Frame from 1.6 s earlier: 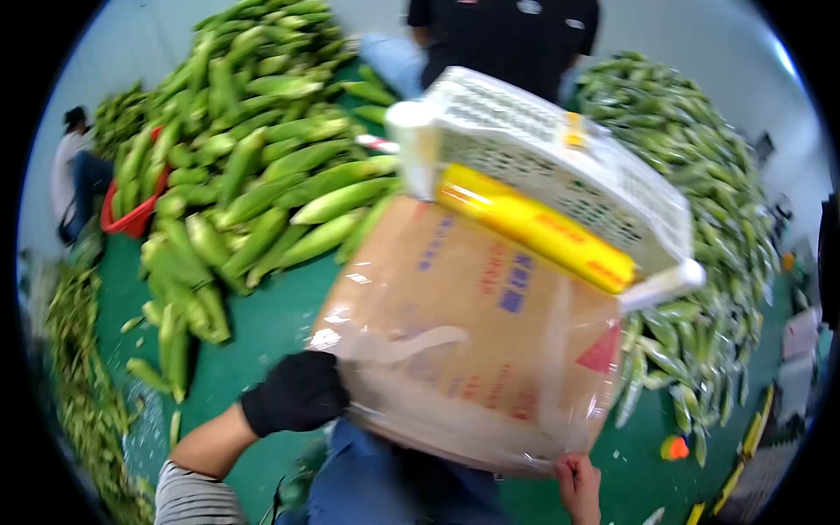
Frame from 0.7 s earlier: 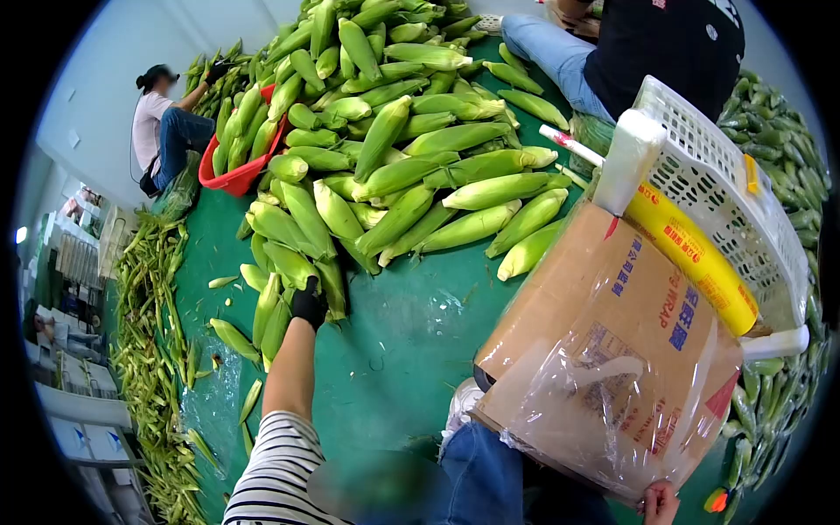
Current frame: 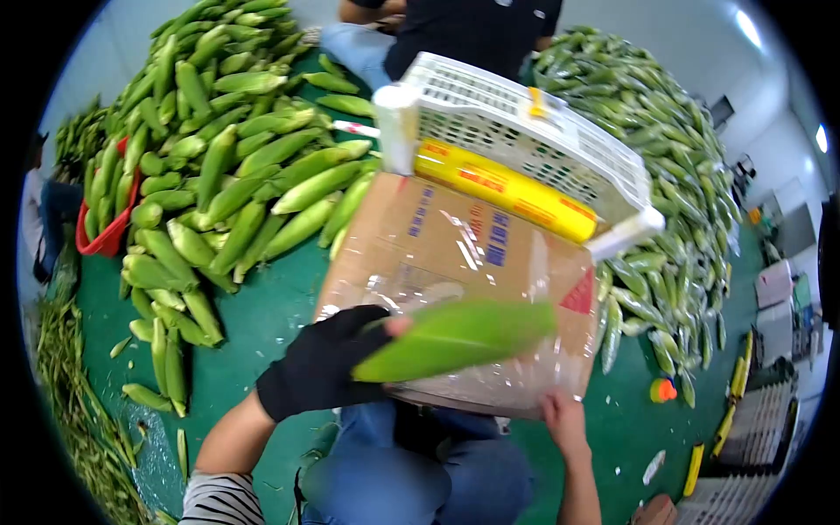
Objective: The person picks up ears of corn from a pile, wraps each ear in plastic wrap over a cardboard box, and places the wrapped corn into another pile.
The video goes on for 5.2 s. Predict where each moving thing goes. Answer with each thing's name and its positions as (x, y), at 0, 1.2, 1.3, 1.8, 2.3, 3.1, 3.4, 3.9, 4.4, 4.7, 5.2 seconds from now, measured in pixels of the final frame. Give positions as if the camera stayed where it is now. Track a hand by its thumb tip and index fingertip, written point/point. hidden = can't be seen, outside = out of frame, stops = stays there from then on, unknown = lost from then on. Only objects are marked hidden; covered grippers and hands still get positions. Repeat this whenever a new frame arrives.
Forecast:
green ear of corn: (453, 339) (533, 291) (525, 290) (518, 295) (548, 302) (517, 272) (525, 313) (571, 288) (553, 277) (648, 295) (688, 312)
left hand: (379, 388)/(392, 320) (427, 284)/(410, 208) (409, 326)/(409, 263) (449, 248)/(444, 247) (478, 352)/(484, 295) (502, 250)/(502, 233) (499, 257)/(498, 236) (526, 295)/(516, 232) (438, 232)/(438, 239) (443, 306)/(455, 320) (570, 390)/(596, 340)
right hand: (542, 399)/(544, 398) (523, 302)/(526, 297) (525, 299)/(527, 296) (525, 308)/(529, 301) (502, 339)/(513, 320) (508, 316)/(522, 264) (499, 386)/(503, 334) (546, 345)/(493, 358) (500, 377)/(504, 333) (630, 350)/(643, 322) (632, 345)/(612, 328)

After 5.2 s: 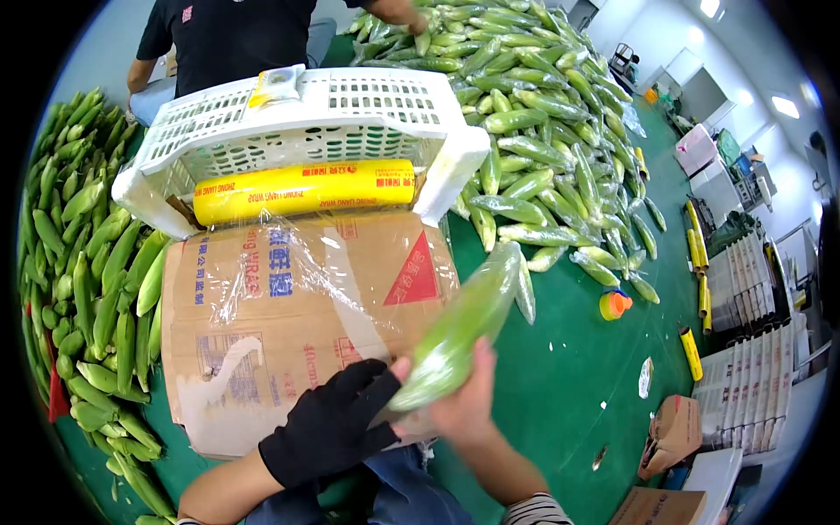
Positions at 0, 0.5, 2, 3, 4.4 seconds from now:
green ear of corn: (125, 350) (125, 350) (125, 352) (276, 355) (323, 469)
left hand: (394, 433)/(396, 364) (248, 386)/(230, 341) (129, 377)/(125, 373) (245, 435)/(210, 387) (256, 271)/(255, 239)
right hand: (491, 328)/(457, 313) (458, 270)/(456, 256) (414, 416)/(415, 419) (309, 369)/(321, 326) (359, 481)/(340, 429)

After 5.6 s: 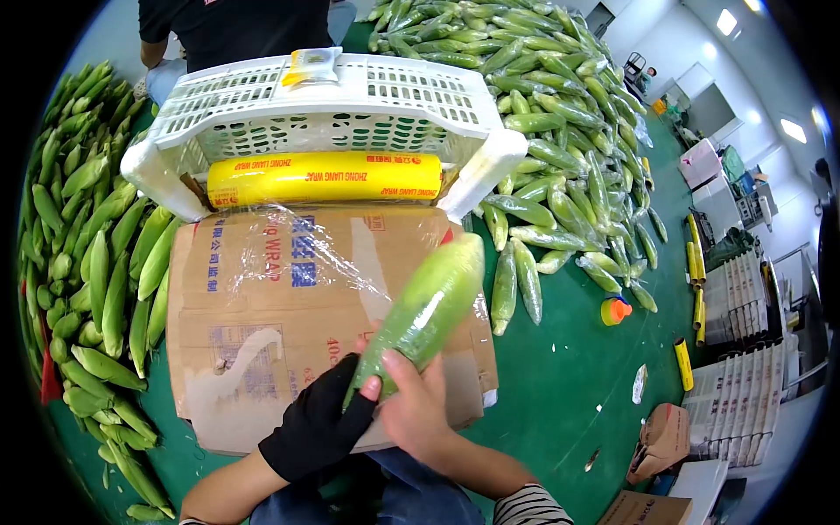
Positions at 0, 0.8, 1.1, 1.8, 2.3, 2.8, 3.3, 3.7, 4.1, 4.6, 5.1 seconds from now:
green ear of corn: (108, 367) (108, 367) (108, 367) (104, 364) (113, 372) (316, 374) (276, 350) (296, 354) (296, 358) (285, 302) (310, 483)
left hand: (386, 411)/(369, 368) (237, 307)/(220, 270) (199, 377)/(191, 365) (133, 377)/(124, 384) (146, 416)/(136, 405) (292, 408)/(298, 354) (175, 361)/(183, 354) (276, 320)/(273, 312) (284, 324)/(269, 289) (290, 274)/(284, 228) (287, 254)/(285, 224)
right hand: (396, 351)/(394, 325) (413, 300)/(412, 282) (450, 344)/(448, 346) (420, 403)/(422, 409) (434, 398)/(435, 401) (447, 391)/(451, 373) (349, 363)/(331, 306) (354, 380)/(338, 327) (329, 385)/(321, 332) (315, 331)/(298, 276) (386, 482)/(346, 435)

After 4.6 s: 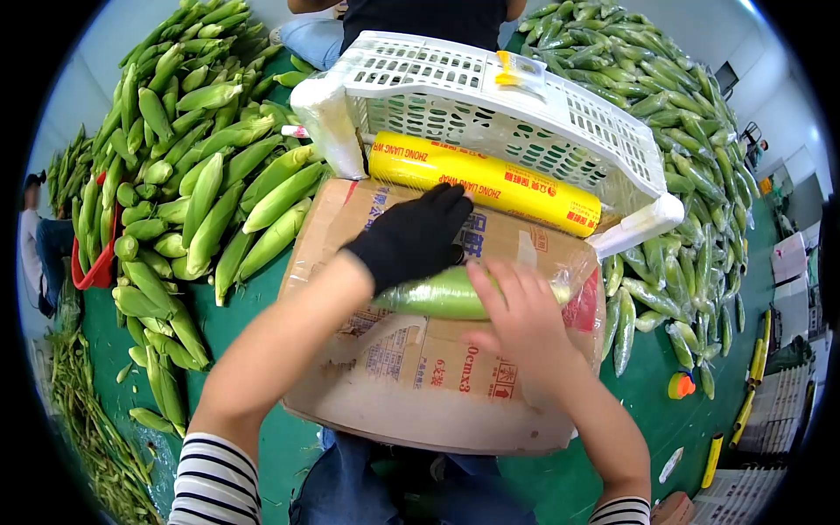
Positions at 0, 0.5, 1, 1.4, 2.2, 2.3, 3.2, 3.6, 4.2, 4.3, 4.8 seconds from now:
green ear of corn: (459, 294) (415, 479) (472, 359) (558, 397) (667, 359) (666, 330) hidden hidden hidden hidden hidden
green ear of corn: (274, 239) (274, 239) (274, 239) (274, 239) (274, 239) (274, 239) (274, 239) (274, 239) (278, 238) (275, 249) (292, 311)
left hand: (457, 265)/(465, 220) (458, 245)/(458, 214) (432, 274)/(434, 237) (365, 332)/(382, 331) (548, 420)/(552, 356) (533, 418)/(533, 356) (313, 302)/(312, 284) (277, 419)/(255, 393) (259, 276)/(247, 263) (263, 287)/(249, 278) (245, 407)/(237, 362)
right hand: (470, 328)/(481, 273) (482, 485)/(462, 433) (498, 368)/(406, 397) (559, 414)/(582, 391) (632, 369)/(600, 355) (661, 325)/(644, 317) (585, 368)/(582, 370) (529, 426)/(533, 418) (563, 415)/(560, 410) (566, 417)/(563, 410) (539, 415)/(541, 413)

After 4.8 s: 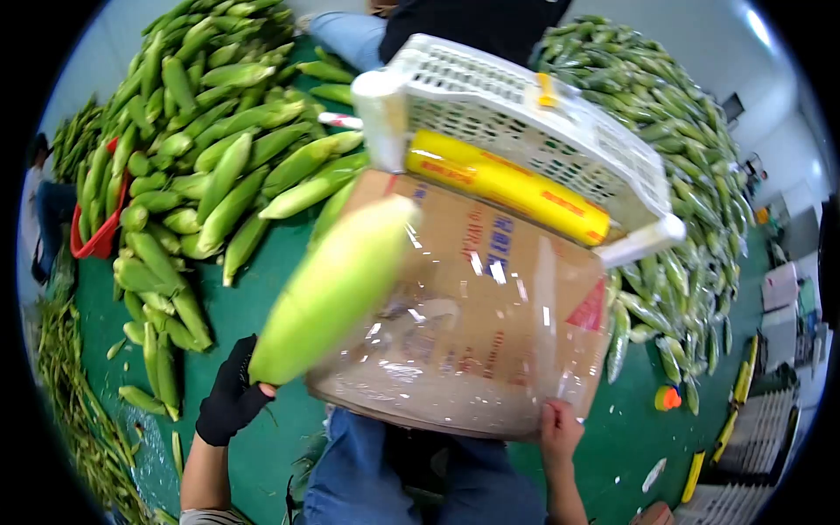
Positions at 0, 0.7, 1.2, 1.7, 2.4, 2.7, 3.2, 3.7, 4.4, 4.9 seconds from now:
green ear of corn: (335, 291) (482, 331) (484, 315) (488, 351) (464, 375) (468, 292) (469, 451) (504, 347) (593, 396) (636, 386)
left hand: (278, 387)/(269, 340) (429, 387)/(395, 290) (362, 317)/(369, 293) (450, 343)/(452, 318) (484, 398)/(484, 350) (489, 257)/(495, 222) (498, 252)/(508, 223) (502, 265)/(490, 210) (467, 347)/(468, 355) (560, 454)/(601, 395)
right hand: (548, 406)/(550, 404) (519, 365)/(540, 320) (521, 356)/(546, 308) (515, 386)/(531, 338) (504, 398)/(509, 351) (507, 316)/(515, 267) (520, 464)/(509, 414) (522, 355)/(472, 371) (666, 427)/(675, 407) (659, 386)/(643, 365)

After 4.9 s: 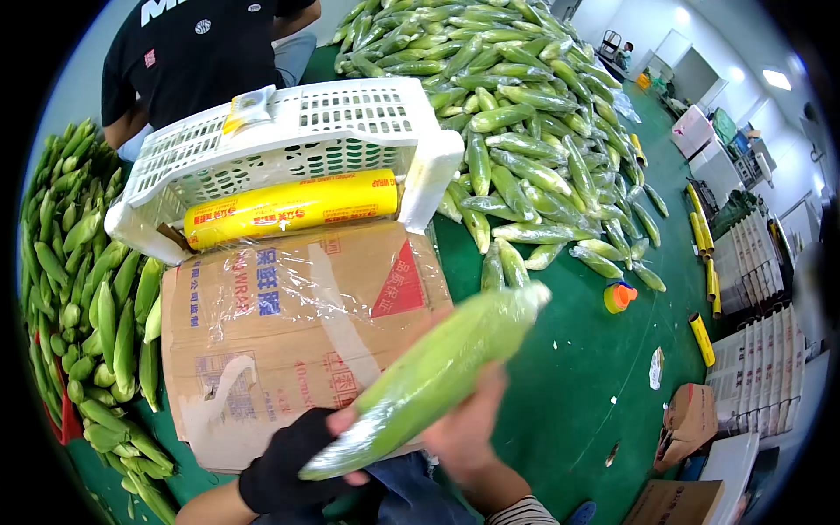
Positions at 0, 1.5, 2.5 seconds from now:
yellow roll of plastic wrap: (291, 209) (270, 218) (246, 228)
left hand: (362, 483)/(353, 414) (182, 433)/(174, 427) (161, 455)/(159, 454)
right hand: (482, 358)/(449, 338) (425, 399)/(431, 400) (388, 435)/(391, 437)

